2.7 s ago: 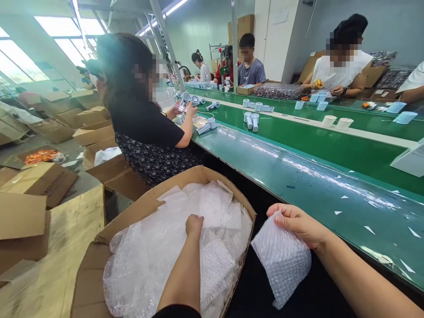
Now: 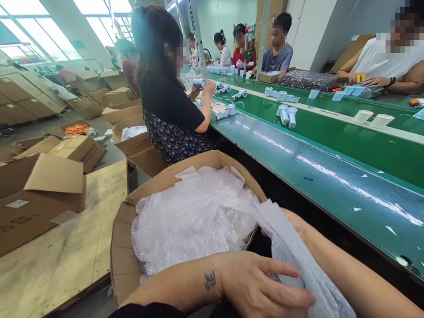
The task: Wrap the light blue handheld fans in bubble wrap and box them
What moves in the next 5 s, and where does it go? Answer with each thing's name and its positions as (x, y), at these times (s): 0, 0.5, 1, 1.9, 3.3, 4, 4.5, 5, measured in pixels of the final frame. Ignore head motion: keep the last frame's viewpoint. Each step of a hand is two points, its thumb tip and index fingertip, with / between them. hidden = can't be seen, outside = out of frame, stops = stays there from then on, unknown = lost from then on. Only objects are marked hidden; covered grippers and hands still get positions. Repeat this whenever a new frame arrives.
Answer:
stack of bubble wrap bags: (301, 261) (315, 254) (306, 271) (306, 257) (310, 254) hidden hidden (349, 266)
left hand: outside (210, 202)/(209, 203) (225, 196)/(215, 188) (274, 220)/(269, 211) (275, 265)/(271, 264) (240, 198)/(239, 198) (260, 204)/(250, 204) (255, 202)/(253, 202)
right hand: (266, 213)/(258, 215) (302, 194)/(294, 192) (278, 213)/(270, 209) (296, 218)/(289, 215) (327, 199)/(316, 199) unknown

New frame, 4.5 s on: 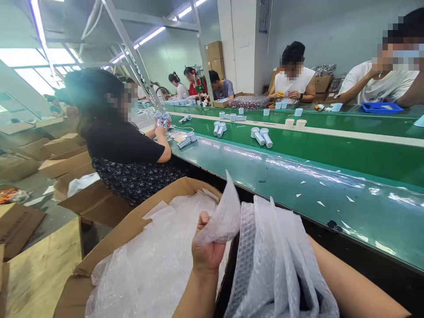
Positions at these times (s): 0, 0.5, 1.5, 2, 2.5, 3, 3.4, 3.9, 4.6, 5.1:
stack of bubble wrap bags: hidden (293, 248) (277, 231) (404, 227) (340, 191) (339, 187) (345, 190) (350, 184) stops
light blue handheld fan: (266, 137) (266, 137) (266, 137) (266, 137) (266, 137) (296, 130) (327, 168) (352, 148) outside outside
light blue handheld fan: (258, 136) (258, 136) (258, 136) (258, 136) (258, 136) (288, 126) (331, 156) (350, 153) (399, 147) (399, 147)
left hand: (212, 220)/(208, 224) (224, 219)/(224, 218) (235, 187)/(234, 188) (393, 193)/(339, 167) (317, 161)/(308, 154) (289, 140)/(278, 132) (301, 178)/(307, 167) (332, 168)/(328, 166) (398, 201)/(398, 197) (375, 188)/(369, 189)

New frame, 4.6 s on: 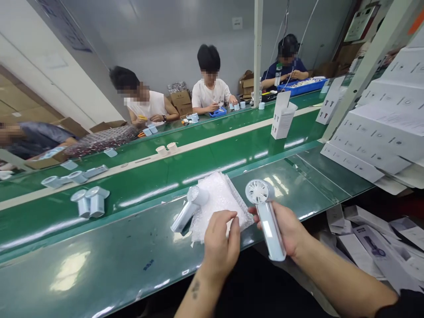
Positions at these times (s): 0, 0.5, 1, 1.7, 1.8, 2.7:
light blue handheld fan: (266, 216) (274, 223) (257, 223) (264, 198) (263, 200) (279, 196)
bubble wrap bag: hidden (222, 203) (230, 194) (234, 172) (236, 170) (257, 153)
left hand: (240, 225)/(239, 217) (229, 213)/(228, 213) (235, 208)/(230, 210) (238, 192)/(244, 194) (238, 191)/(243, 189) (255, 172)/(255, 176)
right hand: (261, 201)/(255, 205) (273, 214)/(256, 216) (260, 217)/(242, 206) (258, 188)/(257, 184) (260, 186)/(260, 184) (280, 185)/(269, 181)

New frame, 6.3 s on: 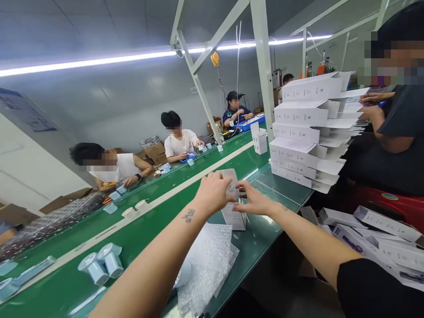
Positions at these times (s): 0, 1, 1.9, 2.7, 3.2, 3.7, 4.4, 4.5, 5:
light blue handheld fan: (111, 259) hidden (239, 260) (237, 230) (228, 205) (223, 199) (216, 189) (209, 188) (216, 183)
bubble wrap bag: hidden hidden (203, 243) (209, 214) (215, 196) (222, 186) (214, 191) (207, 189) (215, 182)
white product box: (234, 208) (190, 179) (209, 162) stops
white product box: hidden hidden hidden hidden hidden hidden (295, 157) (278, 152) (235, 212)
right hand: (234, 213)/(235, 190) (190, 181)/(192, 167) (245, 252)/(230, 245) (232, 224)/(235, 220) (230, 197)/(229, 200) unknown

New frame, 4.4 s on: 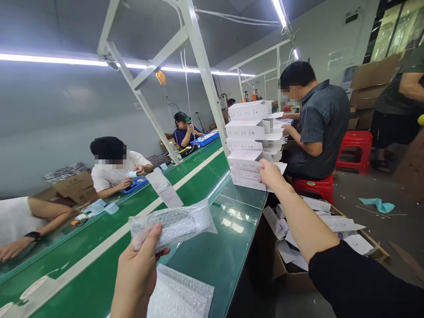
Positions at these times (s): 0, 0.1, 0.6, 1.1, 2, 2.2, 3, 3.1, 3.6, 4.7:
light blue handheld fan: (174, 225) (164, 227) (175, 214) (170, 222) (169, 230) (176, 237) hidden hidden hidden hidden
light blue handheld fan: outside outside outside outside outside outside (81, 306) (84, 303) (153, 238) (199, 290)
bubble wrap bag: (174, 225) (164, 227) (174, 214) (168, 222) (167, 231) (176, 237) hidden hidden hidden hidden
white product box: (250, 168) (236, 166) (203, 244) (188, 248) (177, 253) (174, 253) (111, 242) (113, 241) (107, 248) (107, 248)
left hand: (162, 224)/(158, 227) (152, 225)/(148, 227) (168, 220)/(161, 218) (146, 237)/(155, 234) (142, 240)/(153, 239) (168, 247)/(169, 252) (112, 289)/(112, 294) (95, 290)/(99, 292) (170, 316)/(157, 301) outside/(175, 305)
right hand: (256, 168)/(256, 167) (246, 174)/(246, 173) (215, 238)/(209, 227) (196, 238)/(187, 223) (178, 238)/(175, 234) (180, 254)/(172, 229) (116, 249)/(116, 223) (116, 250)/(117, 223) (150, 228)/(149, 234) (185, 291)/(192, 269)

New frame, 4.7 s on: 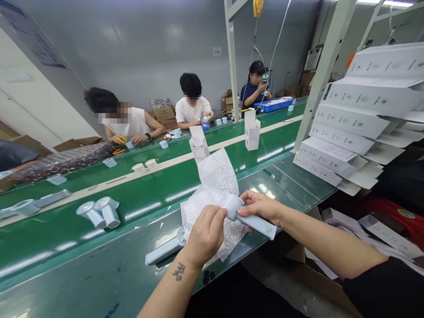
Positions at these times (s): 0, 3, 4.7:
light blue handheld fan: (248, 216) hidden (215, 154)
bubble wrap bag: (219, 177) hidden (213, 156)
left hand: (221, 218)/(229, 213) (233, 152)/(211, 129) (195, 138)/(194, 141)

